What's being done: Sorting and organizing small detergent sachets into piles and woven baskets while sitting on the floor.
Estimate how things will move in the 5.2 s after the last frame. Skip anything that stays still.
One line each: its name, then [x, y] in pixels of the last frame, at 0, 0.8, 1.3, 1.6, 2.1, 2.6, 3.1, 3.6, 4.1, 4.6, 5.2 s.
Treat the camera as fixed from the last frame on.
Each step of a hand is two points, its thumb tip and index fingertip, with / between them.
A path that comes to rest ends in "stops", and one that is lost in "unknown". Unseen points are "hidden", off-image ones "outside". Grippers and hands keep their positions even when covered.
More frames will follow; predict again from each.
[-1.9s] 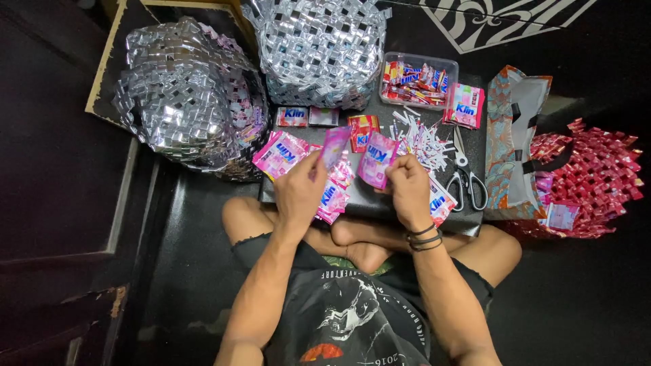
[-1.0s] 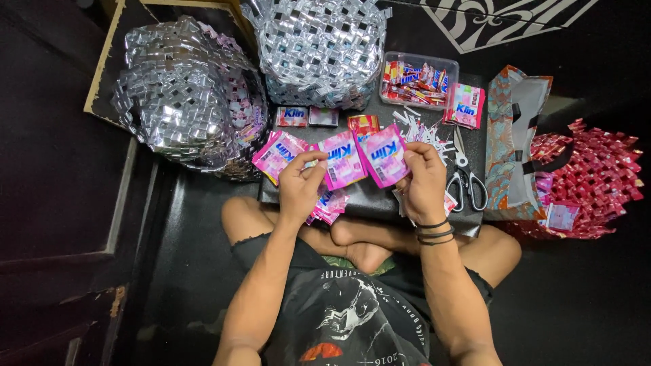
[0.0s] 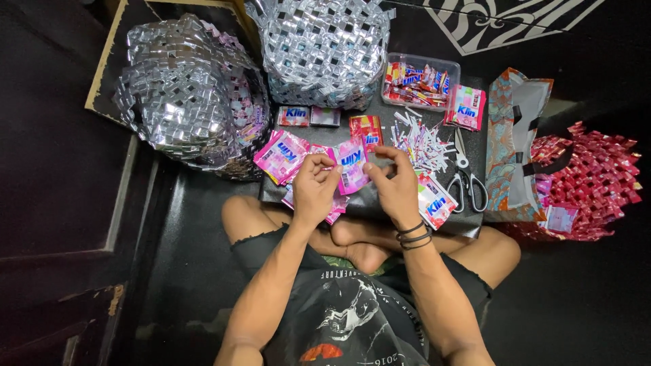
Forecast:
magenta Klin sachet: [350, 166] [283, 157] [280, 153] [280, 153] [280, 153] [280, 153] [280, 153] [280, 153] hidden hidden hidden
magenta Klin sachet: hidden [323, 195] [322, 193] [323, 194] [333, 200] [332, 198] [337, 201] [327, 162] [283, 156] stops
magenta Klin sachet: hidden hidden hidden hidden hidden hidden hidden [340, 205] [339, 204] [340, 202] [351, 181]
left hand: [337, 168]/[329, 164] [263, 165]/[259, 160] [292, 174]/[286, 167] [306, 190]/[301, 184] [337, 176]/[334, 172] [328, 198]/[332, 176] [338, 187]/[336, 186] [317, 162]/[313, 160] [271, 149]/[270, 150] [305, 161]/[300, 152] [334, 168]/[340, 166]
right hand: [366, 164]/[376, 150] [345, 167]/[347, 159] [324, 203]/[334, 179] [327, 201]/[334, 179] [353, 170]/[352, 166] [416, 155]/[424, 137] [347, 188]/[348, 177] [343, 197]/[346, 179] [339, 203]/[347, 179] [345, 195]/[351, 189] [365, 173]/[366, 169]

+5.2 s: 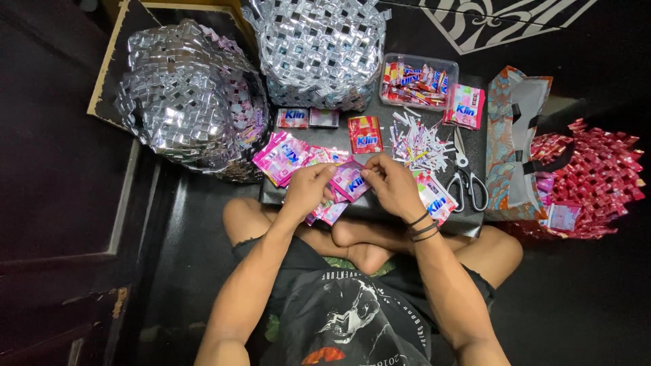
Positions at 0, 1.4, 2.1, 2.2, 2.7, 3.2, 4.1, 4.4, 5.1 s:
magenta Klin sachet: [350, 181] [345, 172] [346, 179] [344, 179] [372, 161] [371, 173] [338, 167] [336, 168] [282, 155]
left hand: [333, 168]/[339, 166] [339, 159]/[335, 153] [340, 162]/[342, 159] [336, 157]/[341, 159] [302, 143]/[311, 151] [316, 150]/[327, 153] [330, 161]/[333, 174] [316, 176]/[314, 172] [271, 168]/[252, 162]
right hand: [364, 174]/[366, 169] [356, 171]/[358, 165] [354, 167]/[353, 147] [355, 162]/[354, 157] [397, 146]/[395, 151] [383, 150]/[384, 151] [348, 176]/[352, 159] [349, 157]/[353, 144] [341, 191]/[360, 169]

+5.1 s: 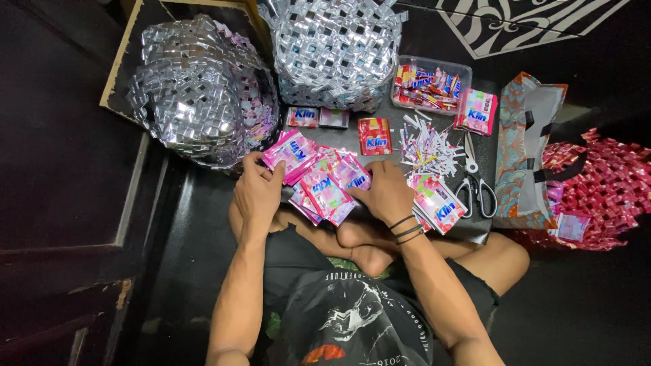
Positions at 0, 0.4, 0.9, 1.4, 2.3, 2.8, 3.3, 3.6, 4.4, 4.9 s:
magenta Klin sachet: [352, 175] [345, 175] [284, 153] [289, 152] [294, 154] stops
red-edged pink Klin sachet: [322, 190] [322, 190] [318, 191] [319, 190] [353, 174] [365, 169] [365, 170] [364, 172] [370, 181] [350, 167]
left hand: [280, 166]/[261, 160] [337, 171]/[334, 153] [271, 160]/[263, 158] [278, 160]/[258, 147] [335, 174]/[332, 167] [340, 163]/[337, 160] [342, 162]/[339, 157] [348, 165]/[341, 152] [344, 163]/[344, 163] [328, 156]/[327, 154]
right hand: [349, 192]/[369, 171] [354, 176]/[359, 168] [326, 204]/[323, 167] [326, 202]/[327, 167] [367, 159]/[368, 155] [384, 157]/[378, 162] [388, 158]/[384, 164] [378, 161]/[373, 165] [390, 160]/[378, 163] [385, 161]/[392, 163]

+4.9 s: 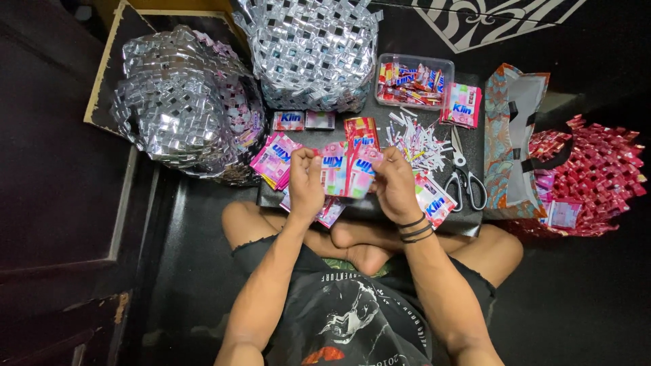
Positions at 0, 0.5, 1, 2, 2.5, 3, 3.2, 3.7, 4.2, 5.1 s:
red-edged pink Klin sachet: [333, 169] [326, 160] [306, 146] [317, 166] [322, 167] [347, 173] [367, 183] [488, 88] [468, 99] [464, 102]
red-edged pink Klin sachet: [361, 171] [367, 169] [417, 149] [480, 101] [468, 100] [468, 101] [468, 101] hidden hidden hidden
left hand: [315, 158]/[314, 157] [302, 151]/[300, 149] [279, 141]/[278, 138] [292, 155]/[290, 154] [300, 157]/[297, 155] [333, 159]/[330, 154] [360, 167]/[361, 160] [335, 155]/[327, 143] [324, 157]/[318, 148] [334, 192]/[323, 158]
right hand: [372, 160]/[378, 161] [388, 159]/[387, 157] [442, 146]/[441, 148] [471, 112]/[470, 119] [457, 114]/[453, 123] [445, 110]/[449, 124] [372, 165]/[370, 150] [491, 108]/[495, 111] [479, 111]/[485, 109] [358, 186]/[370, 151]

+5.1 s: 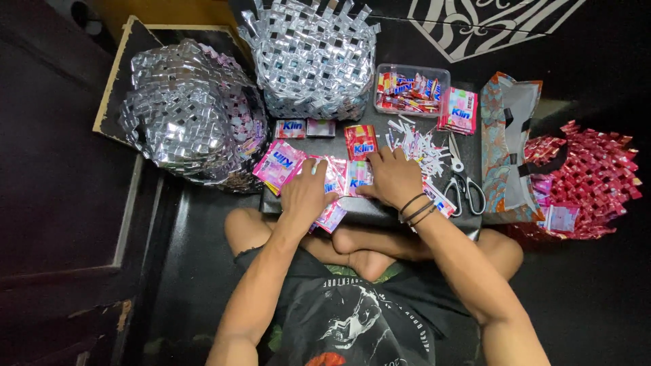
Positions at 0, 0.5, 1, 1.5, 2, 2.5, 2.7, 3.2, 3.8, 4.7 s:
red-edged pink Klin sachet: [358, 178] [362, 186] [381, 171] [456, 111] [463, 106] stops
red-edged pink Klin sachet: hidden hidden hidden hidden [329, 180] [329, 180] [329, 180] [327, 182] [347, 173] hidden
left hand: [335, 197]/[324, 164] [340, 200]/[329, 159] [354, 163]/[362, 164] [359, 166]/[356, 156] [327, 178]/[322, 173] [327, 197]/[320, 176] [329, 202]/[317, 172] [331, 203]/[322, 173] [343, 192]/[328, 166] [342, 178]/[342, 175]
right hand: [358, 191]/[370, 157] [365, 179]/[370, 162] [390, 162]/[393, 156] [466, 124]/[466, 122] [483, 108]/[479, 107] [471, 105]/[489, 92] [379, 153]/[381, 147] [332, 173]/[337, 165] [367, 168]/[370, 170] [372, 170]/[379, 162]

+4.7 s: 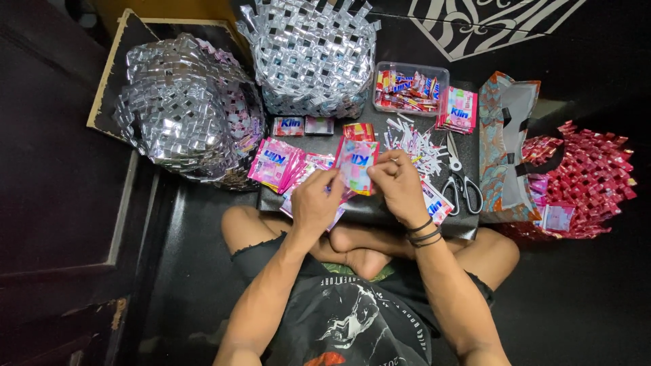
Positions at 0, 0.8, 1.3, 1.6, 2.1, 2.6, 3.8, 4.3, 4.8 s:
red-edged pink Klin sachet: hidden [363, 169] [400, 150] [479, 105] [460, 106] stops
red-edged pink Klin sachet: [357, 165] [352, 168] [349, 171] [344, 174] [343, 174] [353, 171] [357, 162] [356, 165] [353, 169]
left hand: [341, 177]/[340, 175] [337, 166]/[327, 150] [342, 168]/[339, 168] [335, 171]/[333, 170] [338, 172]/[336, 171] [345, 168]/[343, 165] [361, 178]/[359, 172] stops
right hand: [370, 170]/[378, 162] [373, 174]/[373, 171] [407, 154]/[411, 148] [486, 101]/[496, 96] [472, 99]/[479, 94] [464, 98]/[490, 73] [366, 181]/[368, 166] [366, 187]/[364, 169] [373, 184]/[362, 177]

